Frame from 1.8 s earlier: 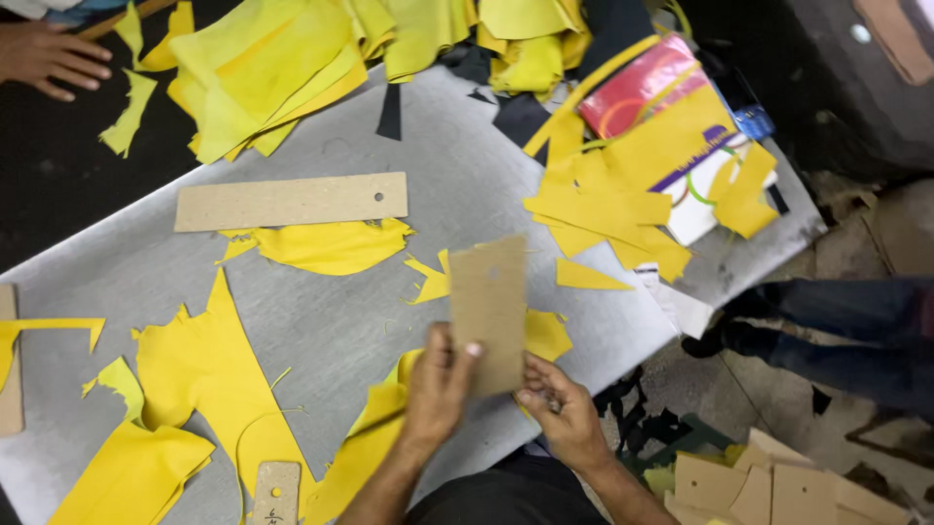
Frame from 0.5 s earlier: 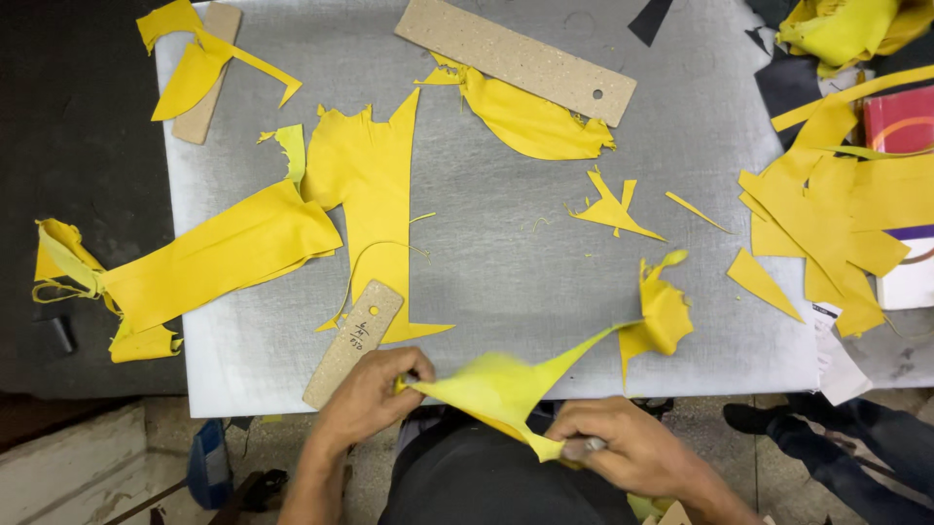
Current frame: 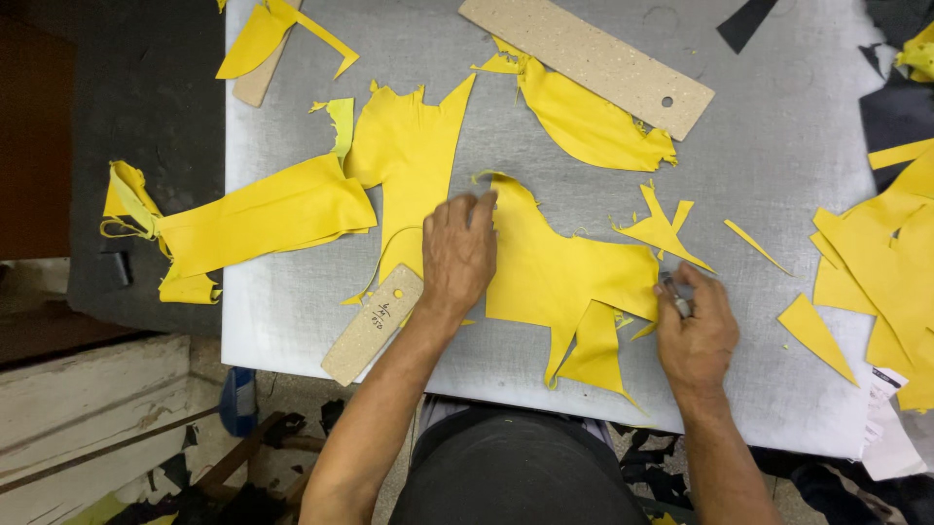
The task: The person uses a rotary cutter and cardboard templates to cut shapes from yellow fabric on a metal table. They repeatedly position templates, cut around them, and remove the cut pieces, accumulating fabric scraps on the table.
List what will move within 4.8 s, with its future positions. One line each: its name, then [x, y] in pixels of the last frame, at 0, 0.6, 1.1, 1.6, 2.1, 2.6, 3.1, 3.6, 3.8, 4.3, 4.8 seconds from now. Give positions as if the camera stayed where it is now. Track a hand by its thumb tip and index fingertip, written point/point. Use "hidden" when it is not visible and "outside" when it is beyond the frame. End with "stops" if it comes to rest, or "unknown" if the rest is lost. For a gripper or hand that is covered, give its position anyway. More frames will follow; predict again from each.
metal cutting knife: [677, 299] [686, 444] [750, 311] [745, 317] [720, 315] [732, 311] [533, 237] [685, 274] [691, 303] [660, 292] [639, 370]
short cardboard template with writing: [372, 325] [372, 325] [372, 325] [391, 313] [494, 272] [569, 266] stops
notched yellow fabric piece: [562, 277] [567, 268] [559, 258] [539, 275] stops
left hand: [488, 232]/[489, 198] [526, 274]/[509, 239] [637, 374]/[663, 316] [397, 364]/[368, 317] [474, 296]/[493, 271] [565, 336]/[572, 279] [572, 350]/[563, 280] [571, 352]/[562, 282] [590, 341]/[582, 282] [601, 311]/[638, 271] [601, 307]/[631, 273]
right hand: [664, 291]/[683, 271] [687, 458]/[691, 433] [725, 305]/[747, 309] [739, 328]/[741, 339] [713, 311]/[719, 322] [719, 331]/[730, 304] [565, 260]/[548, 235] [726, 307]/[702, 271] [696, 322]/[703, 301] [653, 311]/[663, 291] [635, 380]/[647, 361]

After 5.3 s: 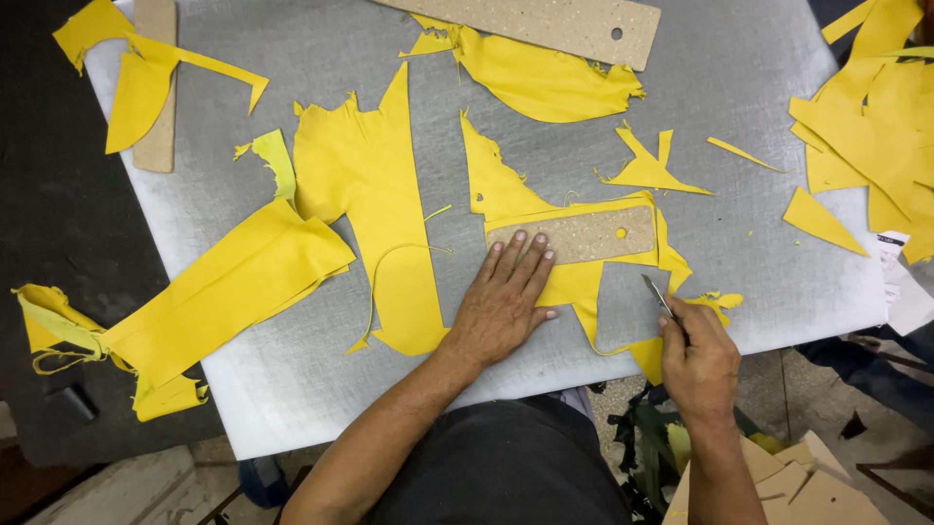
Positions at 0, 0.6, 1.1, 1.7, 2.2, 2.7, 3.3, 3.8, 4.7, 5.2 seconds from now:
metal cutting knife: [661, 300] [517, 273] [623, 260] [603, 248] outside [598, 137] [784, 202] outside hidden hidden
short cardboard template with writing: [571, 238] [584, 237] [582, 239] [411, 145] [414, 156] stops
notched yellow fabric piece: [569, 273] [569, 273] [569, 273] [563, 248] [576, 283] [614, 287] [674, 279] [740, 312] hidden hidden
leaf-shaped yellow fabric piece: [543, 80] [543, 80] [543, 80] [543, 80] [543, 80] [552, 88] [757, 236] outside [876, 321] [642, 287]
left hand: [560, 316]/[550, 252] [542, 249]/[586, 234] [537, 239]/[587, 228] [448, 194]/[440, 172] [489, 211]/[462, 214] [526, 318]/[529, 306] [595, 281]/[607, 264] [703, 343]/[696, 260] unknown
right hand: [666, 317]/[670, 297] [553, 282]/[531, 266] [668, 274]/[632, 248] [611, 252]/[622, 241] outside [608, 148]/[619, 138] [818, 262]/[829, 257] outside [837, 335]/[825, 314] [670, 271]/[660, 262]

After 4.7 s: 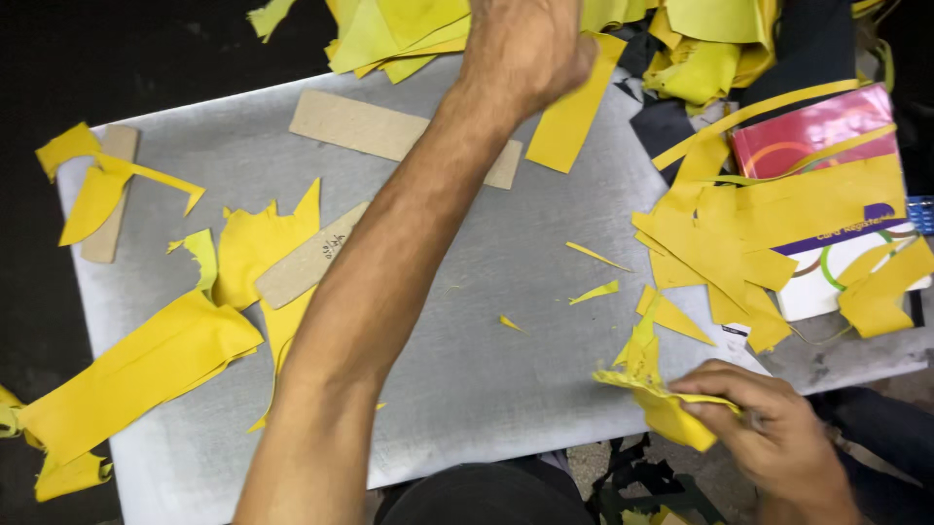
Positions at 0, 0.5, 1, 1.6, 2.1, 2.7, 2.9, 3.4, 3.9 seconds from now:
metal cutting knife: hidden hidden [564, 264] [613, 271] [619, 301] [626, 340] [620, 338] [606, 344] [590, 296]
narrow plain cardboard template: [109, 194] [109, 194] [109, 194] [109, 194] [117, 185] [165, 224] [404, 301] [469, 308] [468, 298]
leaf-shaped yellow fabric piece: [671, 408] [473, 373] [441, 300] [441, 292] stops
curved yellow scrap with thin arm: [95, 200] [95, 200] [95, 200] [95, 200] [95, 200] [145, 177] [190, 189] stops
right hand: [701, 418]/[690, 398] [555, 355]/[549, 346] [541, 276]/[551, 266] [592, 266]/[609, 266] [597, 264]/[610, 272] [626, 333]/[635, 343] [620, 332]/[629, 340] [603, 336]/[612, 341] [601, 318]/[596, 289]

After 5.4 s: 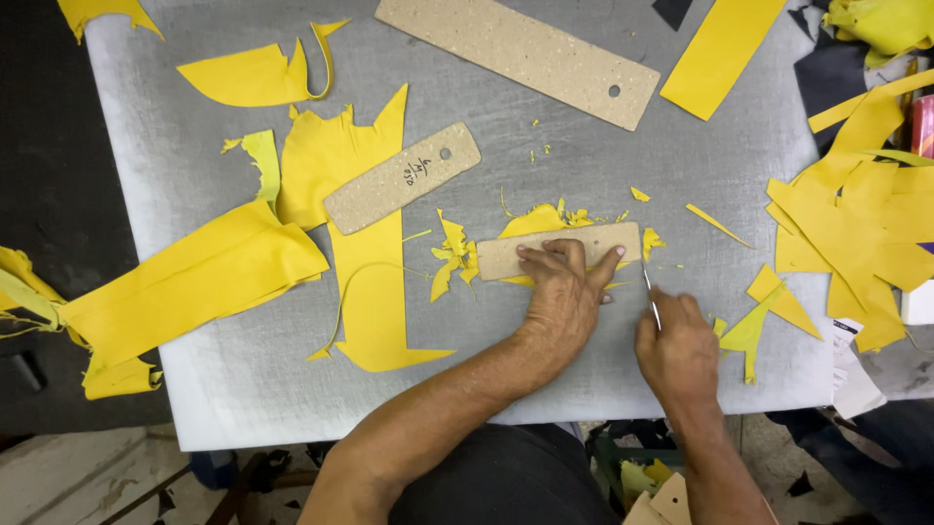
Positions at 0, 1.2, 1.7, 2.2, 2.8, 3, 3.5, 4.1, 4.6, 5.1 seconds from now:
metal cutting knife: [651, 299] [621, 284] [516, 279] [657, 271] [503, 265] [511, 309] [623, 240] [601, 297] [581, 345] [550, 305]
narrow plain cardboard template: [559, 251] [573, 249] [575, 249] [580, 245] [418, 148] stops
long yellow fabric piece with pale tail: [350, 201] [350, 201] [350, 201] [350, 201] [350, 201] [350, 201] [350, 201] [350, 201] [350, 201] [366, 248]
narrow rectangular yellow fabric strip: hidden hidden hidden hidden hidden hidden [567, 256] [879, 138] [879, 138] hidden
pale yellow forked scrap: [746, 335] [746, 335] [746, 335] [746, 335] [746, 335] [746, 335] [746, 335] [702, 333] [604, 325] [487, 406]
left hand: [601, 293]/[611, 241] [564, 243]/[595, 238] [562, 243]/[597, 233] [557, 237]/[598, 221] [485, 252]/[478, 241] [482, 254]/[477, 244] [475, 258]/[452, 258] [610, 268]/[595, 248] [524, 383]/[547, 361] [359, 351]/[335, 349]
right hand: [652, 305]/[653, 281] [655, 292]/[637, 279] [556, 291]/[530, 275] [697, 289]/[676, 268] [501, 286]/[503, 257] [517, 329]/[513, 301] [637, 250]/[649, 245] [672, 338]/[706, 325] [604, 356]/[600, 340] [536, 318]/[534, 299]

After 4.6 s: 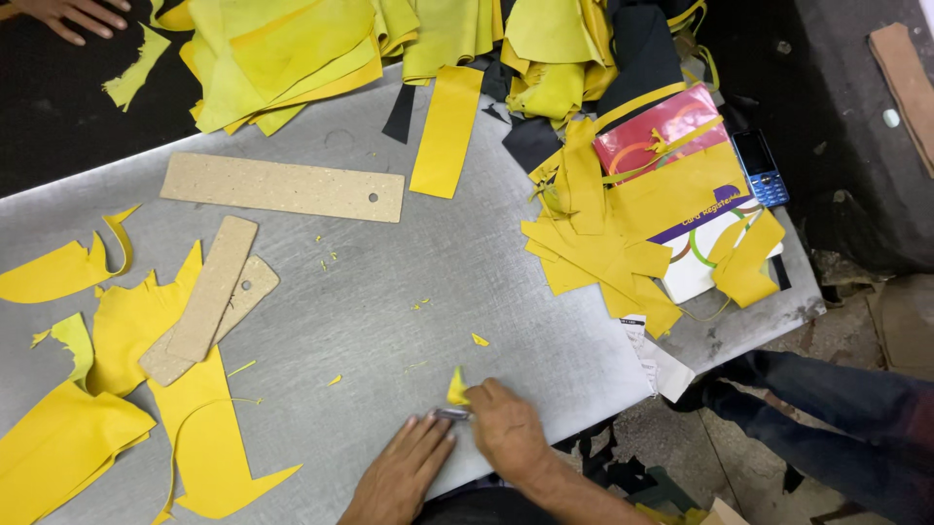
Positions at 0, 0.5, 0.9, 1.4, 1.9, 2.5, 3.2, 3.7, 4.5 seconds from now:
metal cutting knife: [454, 413] [413, 385] [348, 397] [258, 345] [273, 368] [441, 232] [499, 371] [498, 334] [307, 226]
short cardboard template with writing: [217, 314] [217, 314] [217, 314] [217, 314] [217, 314] [217, 314] [217, 314] [217, 314] [267, 309]
long yellow fabric piece with pale tail: [172, 367] [196, 391] [186, 475] [189, 483] [128, 469] [250, 301] [386, 407] [397, 383] [364, 406]
pale yellow forked scrap: [458, 388] [380, 510] hidden hidden hidden hidden hidden hidden hidden
left hand: [427, 471]/[441, 439] [236, 497]/[210, 505] outside outside [96, 507]/[98, 499] [171, 364]/[167, 348] [405, 456]/[382, 409] [445, 381]/[417, 326] [312, 470]/[295, 485]
right hand: [478, 416]/[469, 402] [402, 402]/[399, 383] [338, 405]/[336, 389] [260, 360]/[258, 327] [274, 384]/[290, 363] [411, 257]/[426, 241] [488, 377]/[503, 353] [491, 336]/[493, 322] [312, 248]/[320, 223]

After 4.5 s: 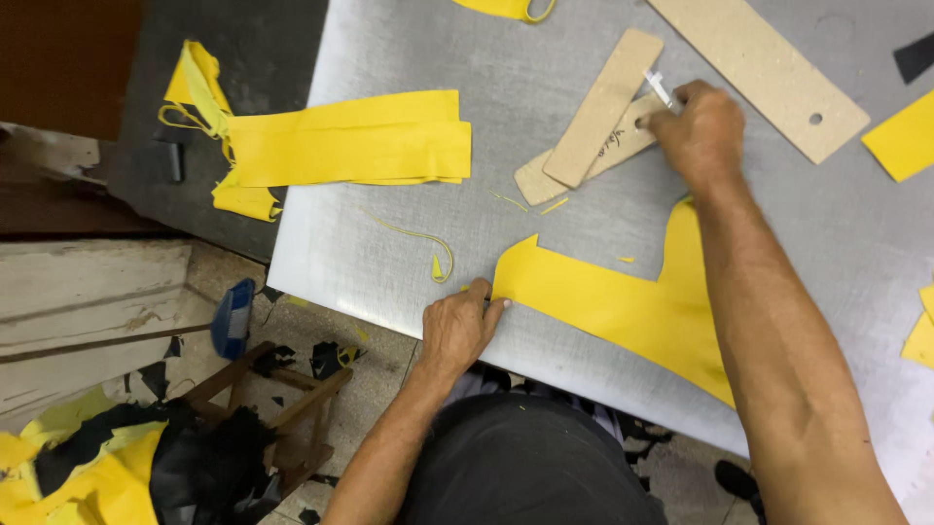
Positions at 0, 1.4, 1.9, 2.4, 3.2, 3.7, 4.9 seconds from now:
metal cutting knife: [663, 92] [606, 286] [537, 255] [667, 303] [542, 320] [507, 332] [508, 300]
short cardboard template with writing: [598, 147] [578, 288] [574, 289] [575, 287] [585, 288] [594, 292] [574, 294]
left hand: [504, 301]/[483, 300] [559, 378]/[560, 304] [557, 367]/[557, 301] [594, 341]/[624, 290] [584, 272]/[609, 287] [609, 295]/[598, 281] [550, 274]/[589, 288]
right hand: [649, 117]/[674, 98] [630, 312]/[625, 283] [573, 292]/[562, 255] [682, 338]/[680, 307] [538, 336]/[551, 318] [506, 346]/[511, 329] [546, 327]/[532, 303]

